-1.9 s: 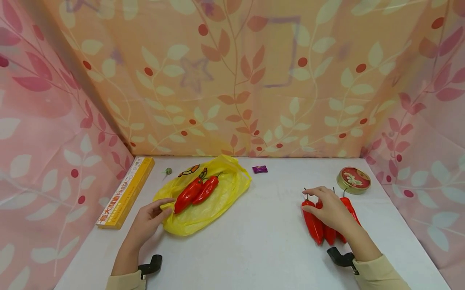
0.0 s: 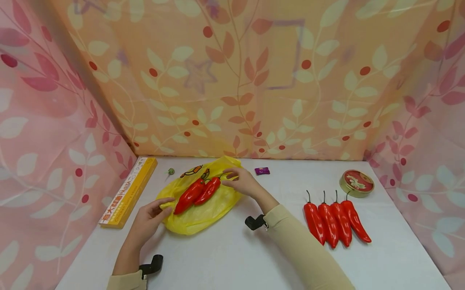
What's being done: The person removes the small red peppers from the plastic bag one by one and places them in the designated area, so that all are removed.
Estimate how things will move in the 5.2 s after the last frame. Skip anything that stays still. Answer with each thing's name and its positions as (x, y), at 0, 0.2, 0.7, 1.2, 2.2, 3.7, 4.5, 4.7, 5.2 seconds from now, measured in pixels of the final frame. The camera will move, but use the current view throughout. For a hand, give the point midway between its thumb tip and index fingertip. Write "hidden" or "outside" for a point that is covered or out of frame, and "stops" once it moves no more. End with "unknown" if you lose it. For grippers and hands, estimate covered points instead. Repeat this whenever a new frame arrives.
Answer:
small red pepper: (208, 191) (208, 191) (208, 191) (208, 189) (230, 198) (285, 208) (299, 222) stops
right hand: (221, 178) (216, 177) (210, 178) (210, 178) (226, 183) (280, 195) (294, 210) stops

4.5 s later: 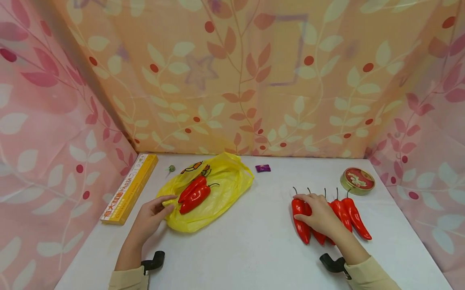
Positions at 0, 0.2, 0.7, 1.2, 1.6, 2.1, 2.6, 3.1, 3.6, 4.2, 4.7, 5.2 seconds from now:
small red pepper: (195, 200) (195, 200) (195, 200) (195, 200) (195, 200) (195, 200) (195, 200) (195, 200) (196, 201) (196, 203) (207, 200) (223, 198)
right hand: (294, 208) (296, 209) (296, 211) (294, 202) (276, 194) (247, 184) (219, 180) (205, 183) (201, 186) (202, 191) (207, 182) (212, 184)

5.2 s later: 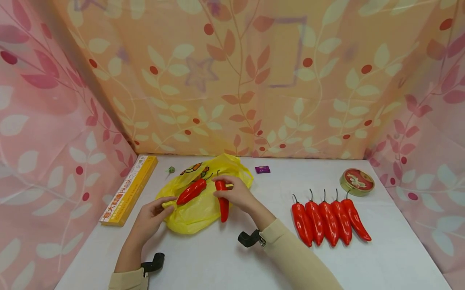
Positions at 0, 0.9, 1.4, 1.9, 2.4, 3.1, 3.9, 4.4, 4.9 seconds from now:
small red pepper: (222, 200) (256, 197) (274, 207) (282, 220) (288, 223) (289, 225) (283, 217) stops
right hand: (211, 186) (247, 186) (267, 193) (275, 207) (281, 210) (281, 209) (257, 190) (230, 182) (209, 178)

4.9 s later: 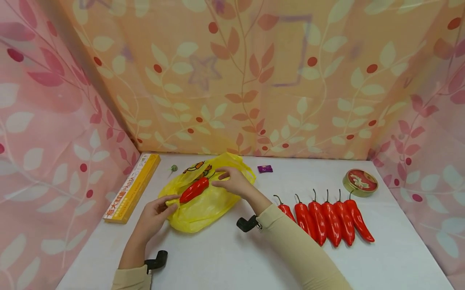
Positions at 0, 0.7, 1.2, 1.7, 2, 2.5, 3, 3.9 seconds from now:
small red pepper: (194, 190) (194, 190) (194, 191) (197, 188) (207, 191) (230, 195) (251, 199) (273, 221)
right hand: (212, 177) (201, 179) (199, 183) (203, 178) (208, 176) (226, 177) (244, 186) (266, 209)

